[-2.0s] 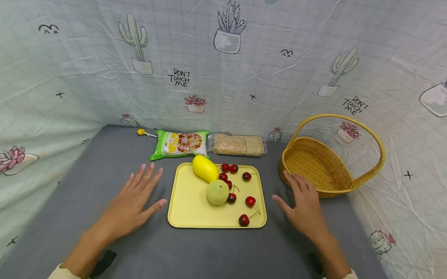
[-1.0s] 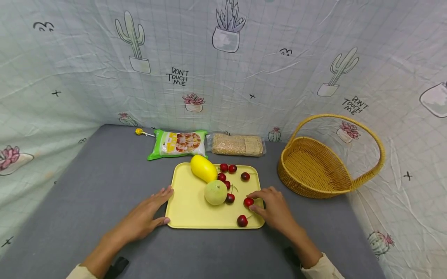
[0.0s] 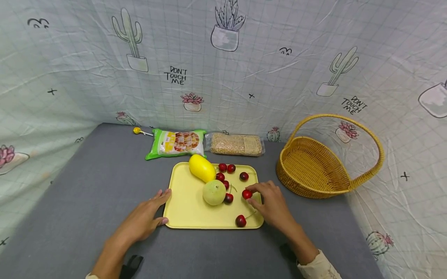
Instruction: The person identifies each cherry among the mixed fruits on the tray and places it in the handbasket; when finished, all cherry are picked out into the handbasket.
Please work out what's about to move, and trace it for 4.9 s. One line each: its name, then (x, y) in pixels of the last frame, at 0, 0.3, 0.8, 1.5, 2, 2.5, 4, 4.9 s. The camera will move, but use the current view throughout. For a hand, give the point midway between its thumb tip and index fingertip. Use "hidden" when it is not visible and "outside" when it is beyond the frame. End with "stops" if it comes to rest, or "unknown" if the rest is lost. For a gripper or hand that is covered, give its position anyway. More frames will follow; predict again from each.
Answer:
bright red cherry: (247, 194) (251, 189) (260, 180) (277, 166) (287, 158) (296, 153) (298, 154) (294, 159)
right hand: (246, 197) (249, 192) (259, 183) (277, 168) (288, 160) (295, 154) (296, 154) (294, 160)

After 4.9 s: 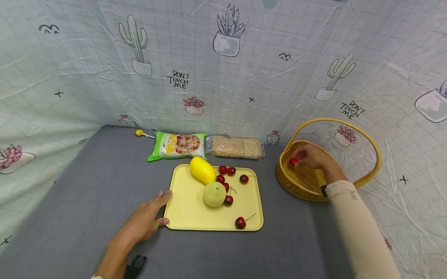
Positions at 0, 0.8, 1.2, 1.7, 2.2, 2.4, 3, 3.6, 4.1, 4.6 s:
right hand: (293, 162) (291, 164) (292, 164) (294, 159) (292, 157) (292, 156) (281, 162) (264, 181) (252, 204) (242, 222)

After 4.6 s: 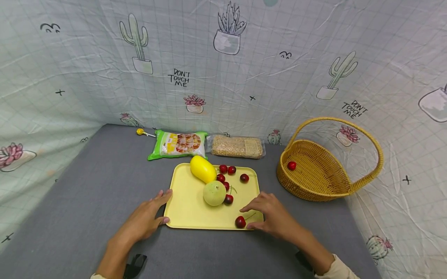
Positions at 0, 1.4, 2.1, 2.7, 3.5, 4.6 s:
dark red cherry: (240, 222) (238, 220) (245, 209) (256, 197) (269, 187) (296, 166)
right hand: (242, 221) (236, 223) (244, 213) (256, 201) (268, 190) (296, 168)

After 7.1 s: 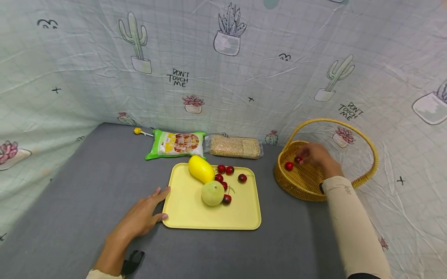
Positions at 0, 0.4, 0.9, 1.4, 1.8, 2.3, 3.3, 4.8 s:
right hand: (299, 160) (297, 162) (295, 163) (297, 158) (298, 151) (293, 150) (252, 181) (224, 203)

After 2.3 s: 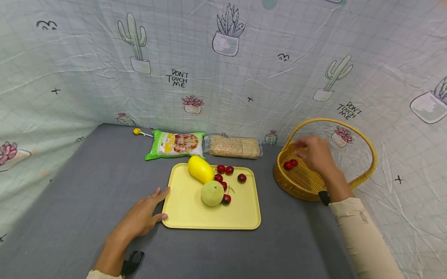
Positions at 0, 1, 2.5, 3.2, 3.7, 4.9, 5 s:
dark red cherry: (226, 199) (226, 199) (227, 199) (230, 197) (236, 190) (259, 175) (262, 174)
right hand: (292, 150) (251, 181) (223, 202) (227, 201) (234, 195) (257, 178) (260, 177)

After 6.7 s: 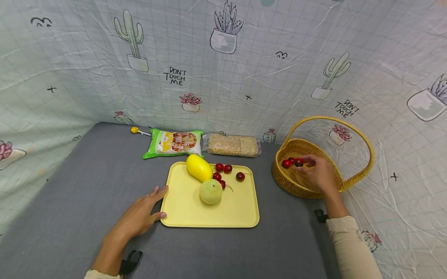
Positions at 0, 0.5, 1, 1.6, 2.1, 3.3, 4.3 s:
dark red cherry: (299, 163) (301, 164) (298, 168) (298, 170) stops
right hand: (297, 164) (299, 166) (298, 170) (298, 170) (302, 168) (273, 165) (240, 181)

